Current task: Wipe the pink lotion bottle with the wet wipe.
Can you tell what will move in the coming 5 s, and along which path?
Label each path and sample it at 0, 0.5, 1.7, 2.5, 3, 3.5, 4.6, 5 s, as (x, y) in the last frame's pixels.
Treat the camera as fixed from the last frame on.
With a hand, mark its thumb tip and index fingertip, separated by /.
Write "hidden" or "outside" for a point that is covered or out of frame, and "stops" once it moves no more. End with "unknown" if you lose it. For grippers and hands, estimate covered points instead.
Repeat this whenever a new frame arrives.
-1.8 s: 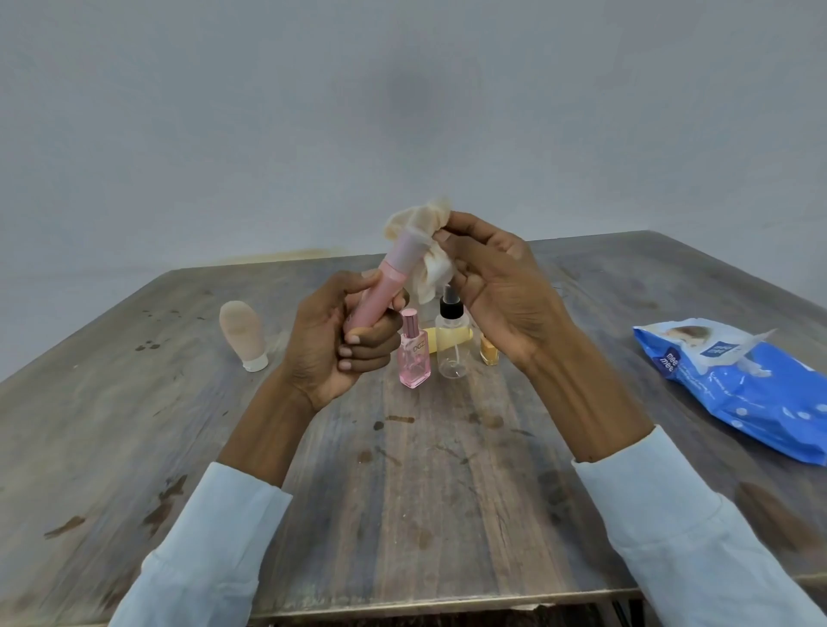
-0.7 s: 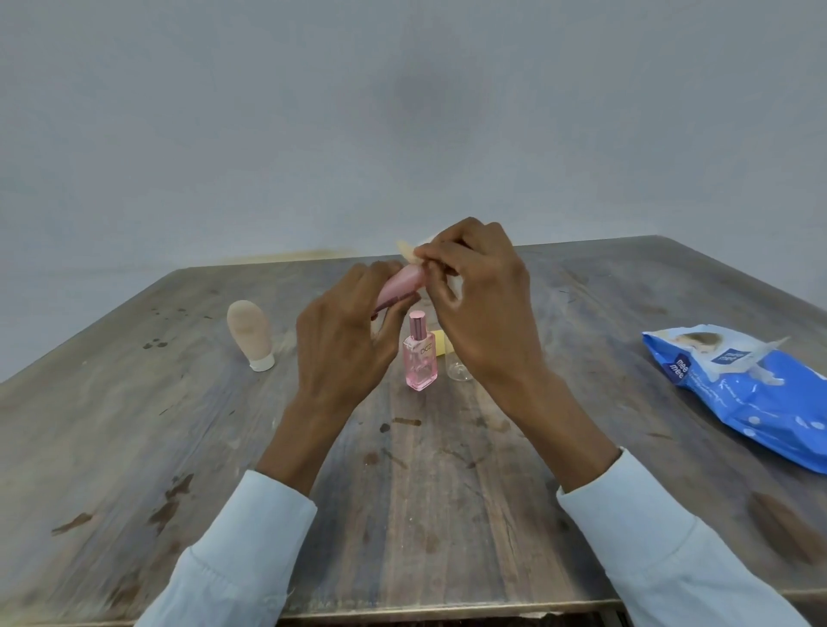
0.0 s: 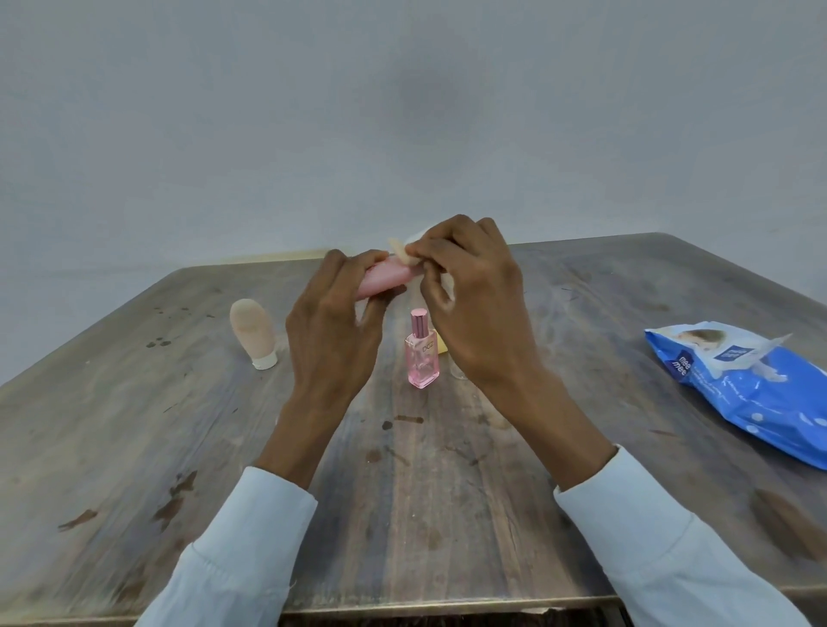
pink lotion bottle: (385, 277) (385, 288) (391, 270) (340, 237) (356, 250) (353, 251) (376, 327) (382, 334)
crumpled white wet wipe: (404, 251) (397, 260) (401, 262) (402, 288) (415, 279) (417, 262) (387, 291) (380, 289)
left hand: (387, 283)/(374, 256) (396, 285)/(392, 274) (385, 274)/(416, 279) (342, 247)/(362, 250) (380, 256)/(372, 252) (378, 265)/(362, 252) (396, 339)/(372, 332) (292, 319)/(226, 304)
right hand: (443, 263)/(422, 249) (424, 272)/(408, 263) (425, 274)/(410, 263) (409, 281)/(410, 277) (424, 278)/(424, 270) (430, 270)/(431, 254) (412, 304)/(400, 298) (405, 301)/(396, 296)

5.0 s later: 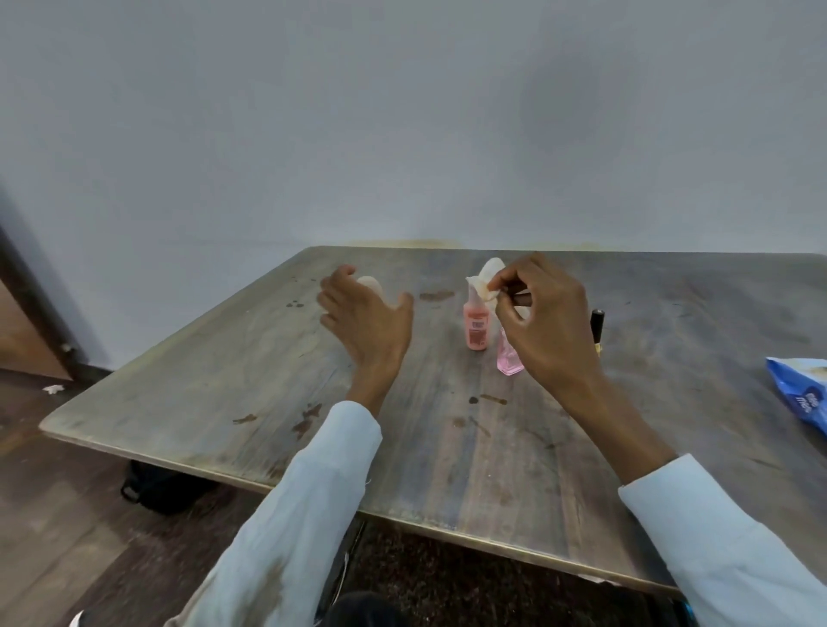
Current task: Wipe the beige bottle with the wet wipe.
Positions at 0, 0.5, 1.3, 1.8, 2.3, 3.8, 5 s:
crumpled white wet wipe: (486, 279) (480, 286) (555, 233) (559, 214) (535, 240) (576, 239) (558, 240)
beige squeeze bottle with white cap: (370, 287) (369, 303) (492, 193) (521, 228) (520, 235) (553, 256) (532, 242)
left hand: (404, 297)/(356, 278) (388, 327)/(341, 305) (472, 237)/(451, 213) (490, 261)/(482, 233) (493, 267)/(490, 239) (509, 281)/(513, 256) (513, 261)/(493, 245)
right hand: (507, 292)/(499, 287) (501, 297)/(492, 293) (574, 234)/(580, 225) (566, 245)/(580, 218) (547, 257)/(547, 242) (588, 252)/(581, 236) (580, 254)/(570, 238)

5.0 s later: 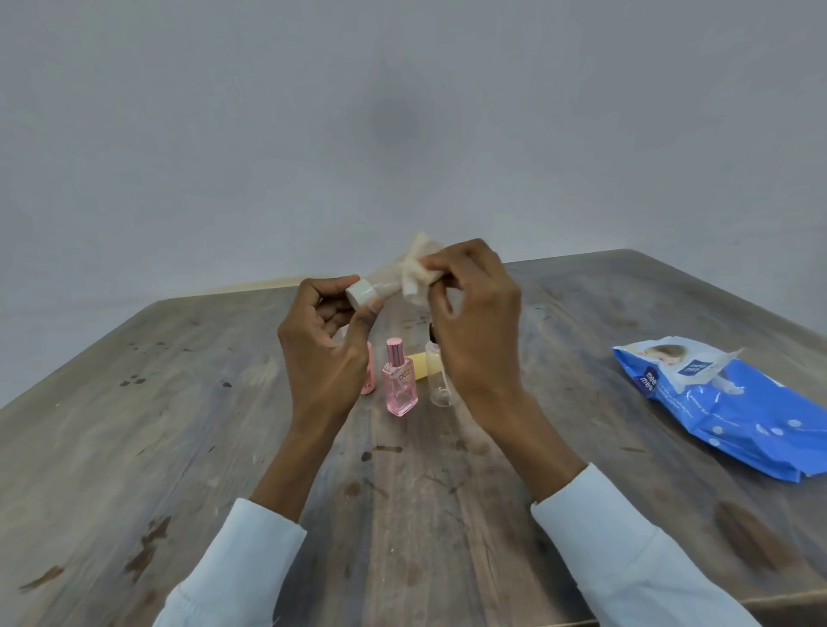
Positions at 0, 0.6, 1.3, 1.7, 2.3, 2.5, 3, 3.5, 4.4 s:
crumpled white wet wipe: (419, 270) (427, 264) (387, 280) (365, 296) (463, 249) (400, 275) (390, 280) (370, 297) (438, 252)
beige squeeze bottle with white cap: (386, 281) (397, 282) (380, 301) (358, 314) (377, 284) (374, 289) (376, 297) (379, 281) (404, 288)
left hand: (378, 298)/(354, 284) (382, 296)/(362, 291) (354, 285)/(355, 316) (345, 290)/(352, 307) (331, 288)/(353, 294) (342, 283)/(361, 299) (357, 295)/(363, 312) (350, 287)/(351, 302) (367, 295)/(363, 306)
right hand: (443, 282)/(430, 267) (443, 276)/(435, 262) (414, 287)/(411, 276) (400, 302)/(383, 290) (472, 247)/(476, 240) (425, 285)/(414, 269) (418, 298)/(402, 281) (396, 310)/(382, 296) (451, 265)/(444, 252)

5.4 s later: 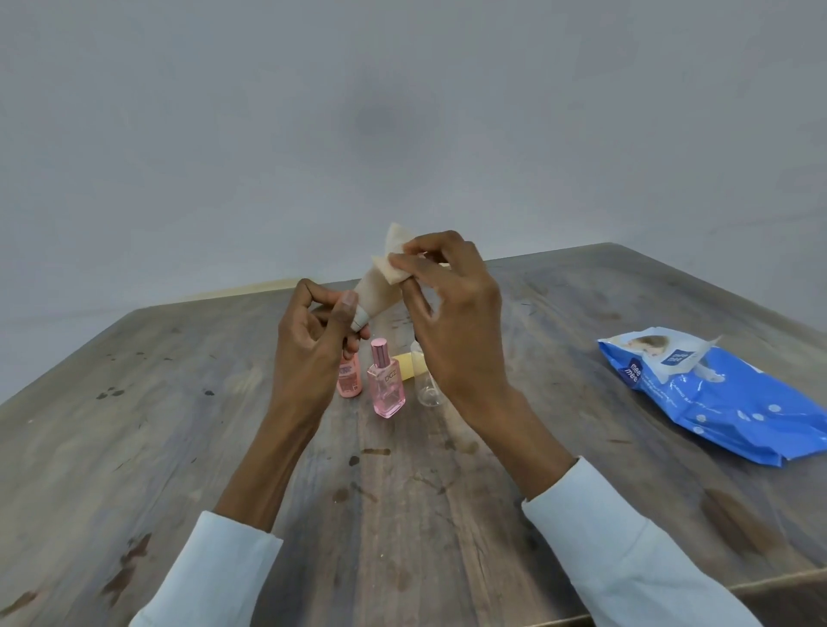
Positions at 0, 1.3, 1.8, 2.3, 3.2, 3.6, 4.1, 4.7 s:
crumpled white wet wipe: (394, 256) (413, 252) (376, 283) (374, 285) (383, 293) (335, 325) (369, 277) (354, 288)
beige squeeze bottle with white cap: (377, 291) (382, 286) (364, 305) (359, 304) (334, 286) (319, 310) (357, 320) (359, 342)
left hand: (348, 294)/(342, 310) (348, 299)/(364, 310) (377, 309)/(349, 312) (372, 308)/(341, 305) (301, 291)/(290, 266) (294, 283)/(301, 270) (341, 287)/(353, 277) (353, 307)/(353, 301)
right hand: (412, 275)/(407, 258) (429, 269)/(415, 247) (398, 294)/(379, 279) (400, 298)/(382, 282) (390, 293)/(386, 286) (351, 332)/(338, 326) (370, 288)/(371, 269) (374, 299)/(367, 291)

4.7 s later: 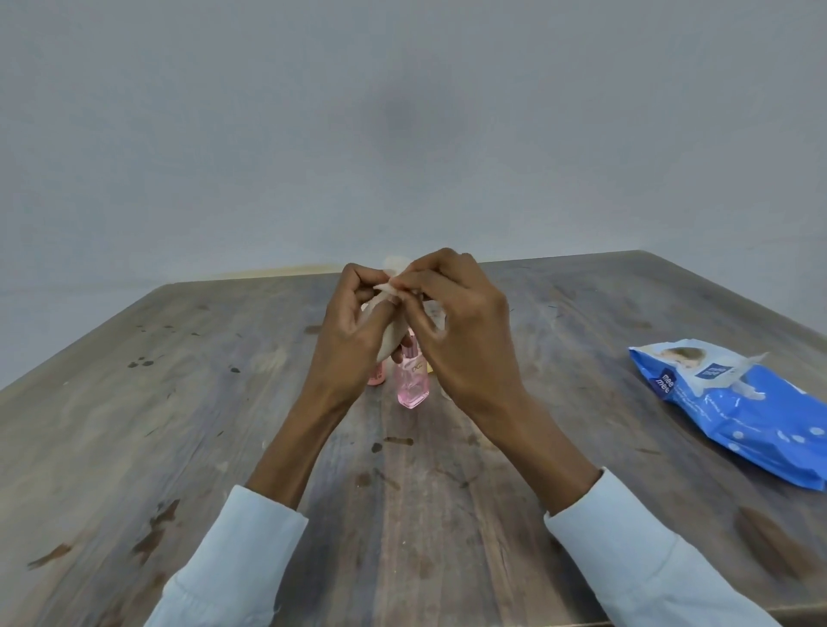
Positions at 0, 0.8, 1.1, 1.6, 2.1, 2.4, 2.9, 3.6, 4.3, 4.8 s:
crumpled white wet wipe: (393, 275) (423, 270) (430, 270) (417, 273) (416, 258) (418, 257) (394, 270) (413, 257) (399, 263) (436, 259)
beige squeeze bottle with white cap: (392, 330) (395, 313) (402, 319) (395, 319) (371, 299) (377, 299) (369, 307) (392, 290) (377, 313) (371, 303)
left hand: (389, 295)/(389, 289) (412, 324)/(397, 294) (414, 320)/(404, 307) (411, 320)/(397, 305) (397, 282)/(380, 278) (364, 272)/(371, 278) (367, 275)/(387, 296) (390, 282)/(399, 307) (369, 272)/(400, 302) (362, 268)/(395, 295)
right hand: (412, 288)/(405, 279) (430, 280)/(437, 248) (440, 278)/(445, 247) (428, 280)/(428, 259) (429, 268)/(433, 255) (438, 272)/(436, 257) (416, 284)/(411, 272) (429, 273)/(425, 259) (417, 282)/(412, 274) (442, 259)/(446, 250)

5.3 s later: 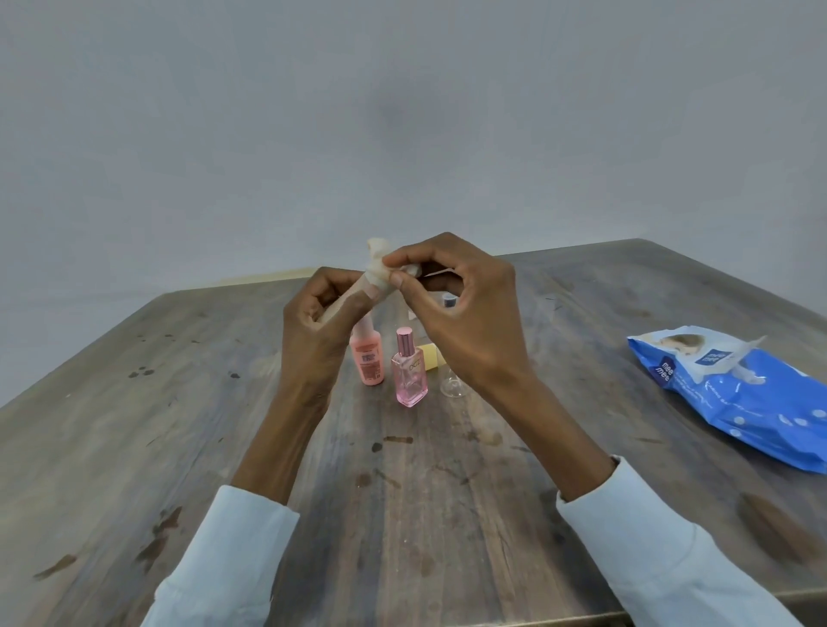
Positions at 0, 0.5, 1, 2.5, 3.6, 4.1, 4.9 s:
crumpled white wet wipe: (382, 259) (382, 260) (386, 260) (410, 279) (377, 277) (399, 273) (381, 263)
beige squeeze bottle with white cap: (359, 292) (365, 287) (364, 292) (359, 293) (364, 310) (376, 309) (363, 308)
left hand: (371, 287)/(371, 289) (374, 293)/(375, 292) (377, 295)/(375, 296) (392, 291)/(354, 278) (397, 305)/(333, 260) (405, 299)/(326, 242) (346, 276)/(379, 307)
right hand: (403, 275)/(398, 262) (403, 277)/(400, 264) (402, 274)/(402, 262) (416, 277)/(420, 270) (403, 297)/(397, 290) (410, 287)/(413, 280) (404, 279)/(405, 268)

